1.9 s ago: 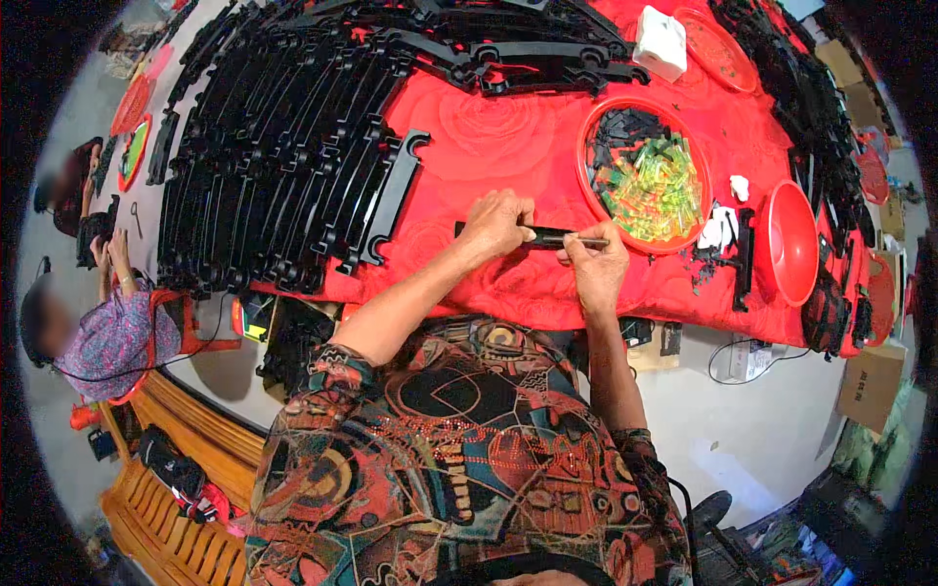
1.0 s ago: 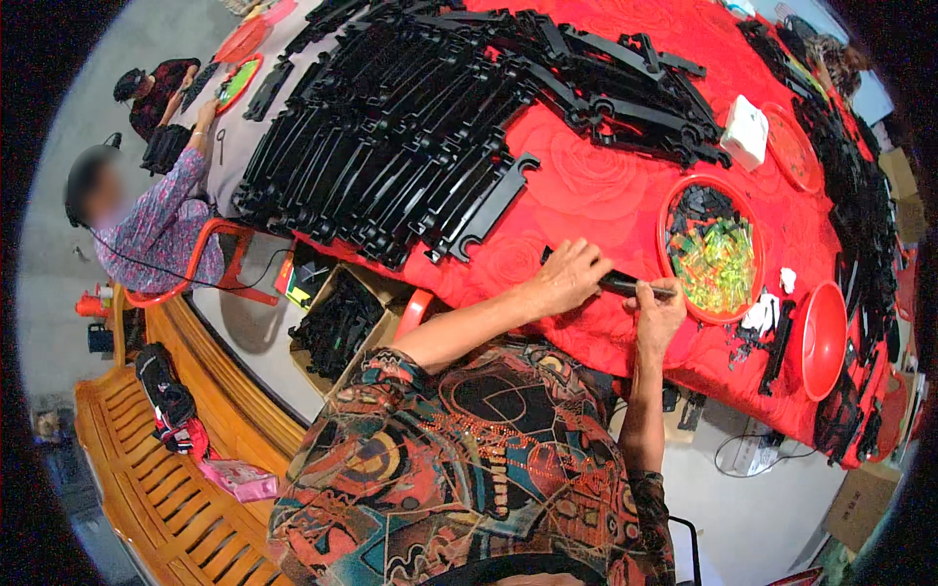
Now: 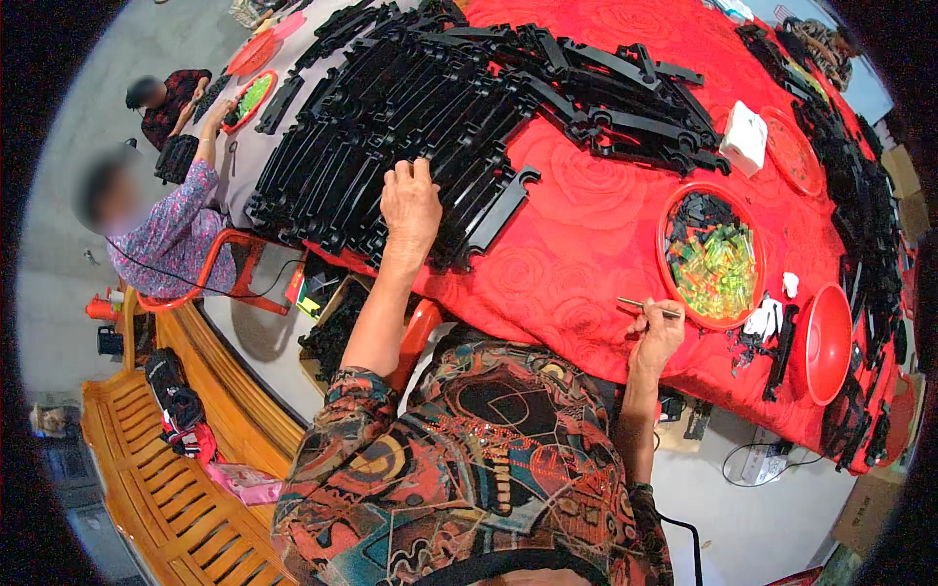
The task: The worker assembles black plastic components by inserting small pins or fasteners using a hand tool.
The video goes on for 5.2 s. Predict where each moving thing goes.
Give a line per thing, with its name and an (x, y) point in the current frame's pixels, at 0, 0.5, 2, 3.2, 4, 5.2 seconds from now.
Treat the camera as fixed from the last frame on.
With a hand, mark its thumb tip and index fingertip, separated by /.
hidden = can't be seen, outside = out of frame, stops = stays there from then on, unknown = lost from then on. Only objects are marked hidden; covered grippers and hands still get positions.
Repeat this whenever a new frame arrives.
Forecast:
metal tweezers: (648, 308) (643, 306) (631, 251) hidden hidden hidden
left hand: (435, 185)/(424, 170) (442, 189)/(421, 169) (510, 215)/(530, 184) (561, 216)/(566, 185) (603, 253)/(612, 231) (601, 143)/(615, 130)
right hand: (652, 297)/(660, 305) (650, 295)/(654, 304) (616, 240)/(620, 233) (629, 162)/(634, 161) (674, 305)/(680, 303) (659, 297)/(676, 304)

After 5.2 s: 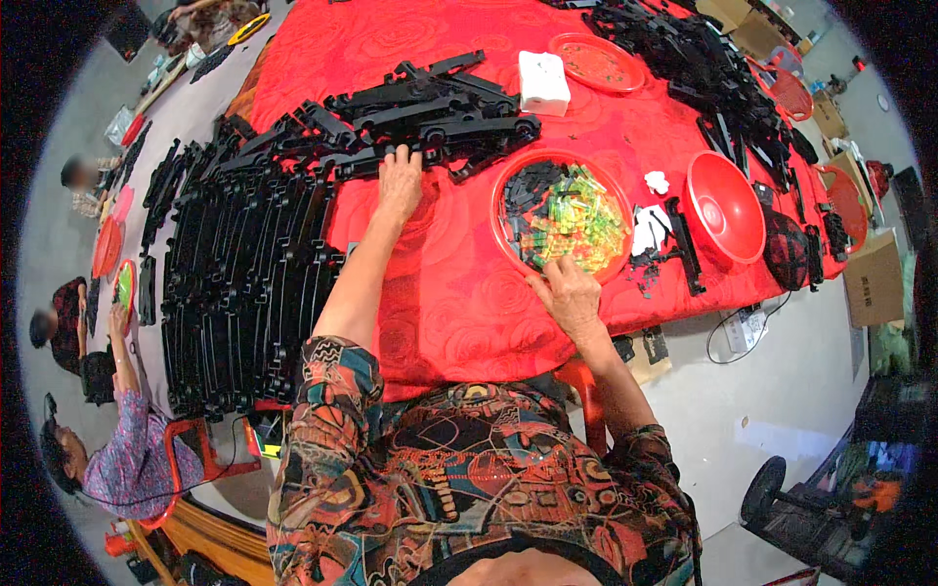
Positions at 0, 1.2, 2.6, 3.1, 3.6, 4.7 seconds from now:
metal tweezers: hidden hidden hidden (638, 289) (628, 191) hidden
red bowl of small parts: (563, 217) (576, 203) stops
red plastic armchair: hidden (473, 431) (511, 408) (525, 400) stops
left hand: (410, 175)/(416, 156) (353, 436)/(342, 429) (398, 435)/(371, 430) (448, 310)/(438, 277) (455, 323)/(441, 277) (463, 261)/(458, 251)
right hand: (531, 280)/(551, 276) (573, 384)/(560, 384) (634, 370)/(636, 369) (631, 290)/(636, 288) (620, 191)/(623, 195) (571, 207)/(581, 193)

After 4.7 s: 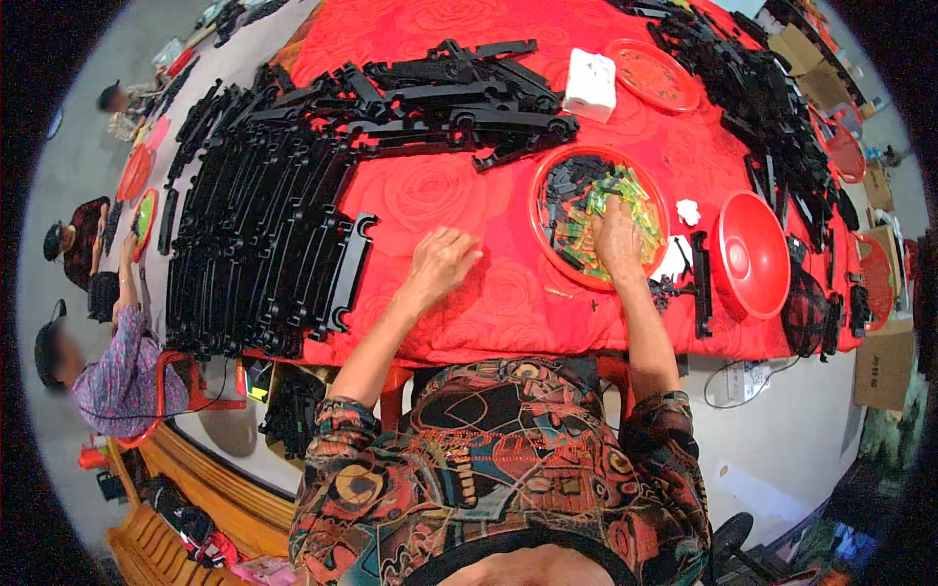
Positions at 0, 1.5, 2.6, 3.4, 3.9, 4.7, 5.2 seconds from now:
metal tweezers: hidden hidden (642, 213) (622, 182) (628, 226) (555, 307) (553, 307)
red bowl of small parts: (599, 217) (635, 181) stops
long black plastic housing: hidden (500, 234) (521, 270) (524, 288) (523, 296) stops
left hand: (477, 252)/(473, 242) (479, 253)/(476, 226) (489, 270)/(489, 254) (497, 301)/(498, 279) (500, 315)/(497, 293) (502, 315)/(505, 301) (503, 314)/(505, 302)
right hand: (597, 218)/(610, 206) (600, 246)/(611, 223) (637, 212)/(642, 206) (625, 201)/(625, 188) (613, 222)/(616, 224) (541, 299)/(546, 300) (539, 299)/(541, 299)

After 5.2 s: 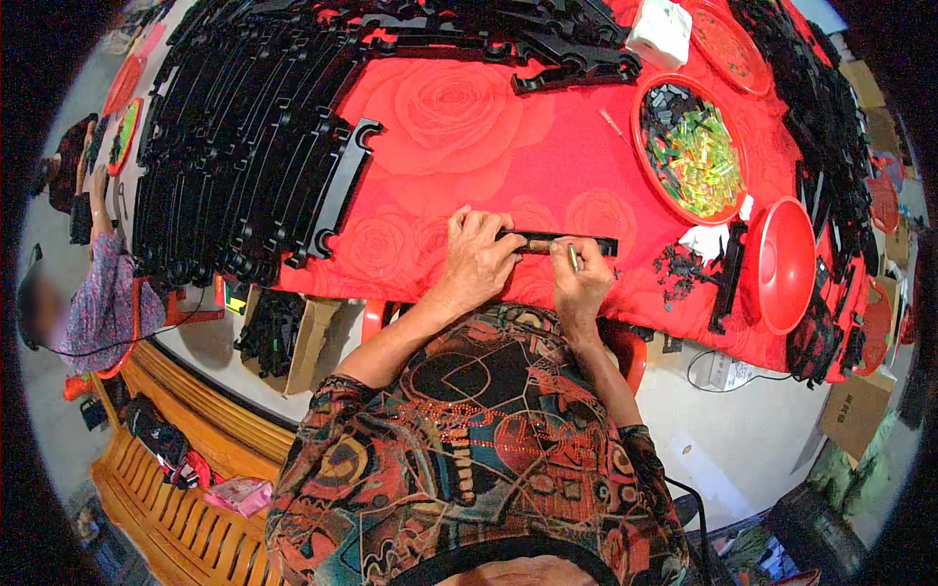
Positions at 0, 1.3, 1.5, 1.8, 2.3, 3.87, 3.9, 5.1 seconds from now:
metal tweezers: (573, 259) (559, 258) (556, 256) (551, 256) (548, 252) (592, 281) (591, 279) (697, 197)
long black plastic housing: (575, 76) (575, 76) (575, 76) (575, 76) (575, 76) (507, 123) (503, 133) (541, 197)
left hand: (515, 256)/(520, 242) (522, 250)/(529, 240) (521, 252)/(525, 243) (522, 251)/(525, 245) (520, 243)/(528, 240) (457, 143)/(450, 128) (450, 154)/(444, 139) (479, 200)/(480, 176)
right hand: (558, 247)/(561, 248) (558, 256)/(557, 245) (558, 259)/(555, 247) (551, 262)/(551, 246) (550, 262)/(549, 242) (584, 275)/(580, 262) (584, 273)/(580, 260) (689, 190)/(691, 188)

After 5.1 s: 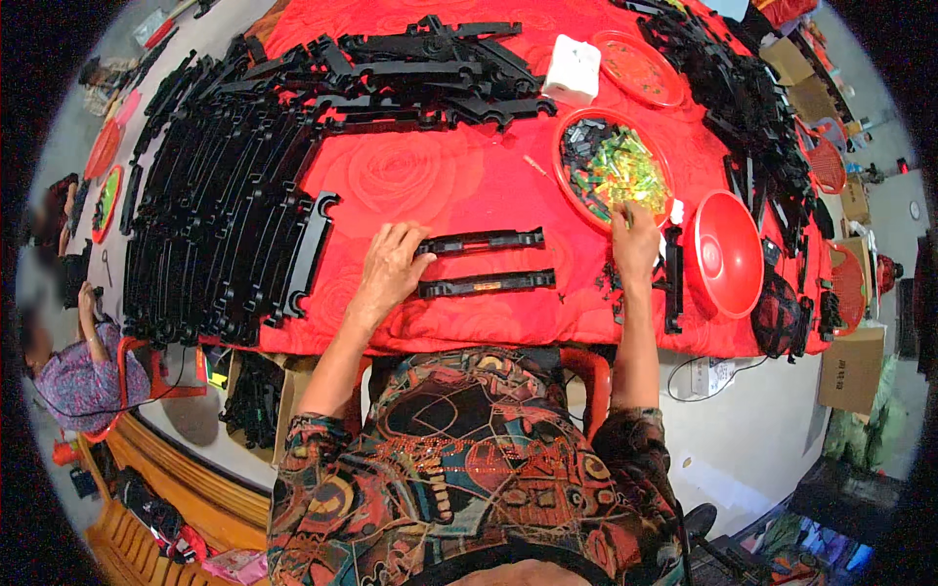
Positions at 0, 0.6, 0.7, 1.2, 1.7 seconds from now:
metal tweezers: (626, 214) (605, 201) (601, 200) (614, 194) (513, 238)
small yellow level vial: hidden hidden hidden (603, 187) (484, 244)
left hand: (427, 255)/(425, 233) (455, 252)/(453, 231) (454, 254)/(452, 231) (454, 258)/(452, 235) (456, 263)/(455, 249)
right hand: (616, 210)/(619, 207) (598, 205)/(601, 200) (598, 207)/(600, 201) (597, 200)/(598, 199) (498, 239)/(505, 236)

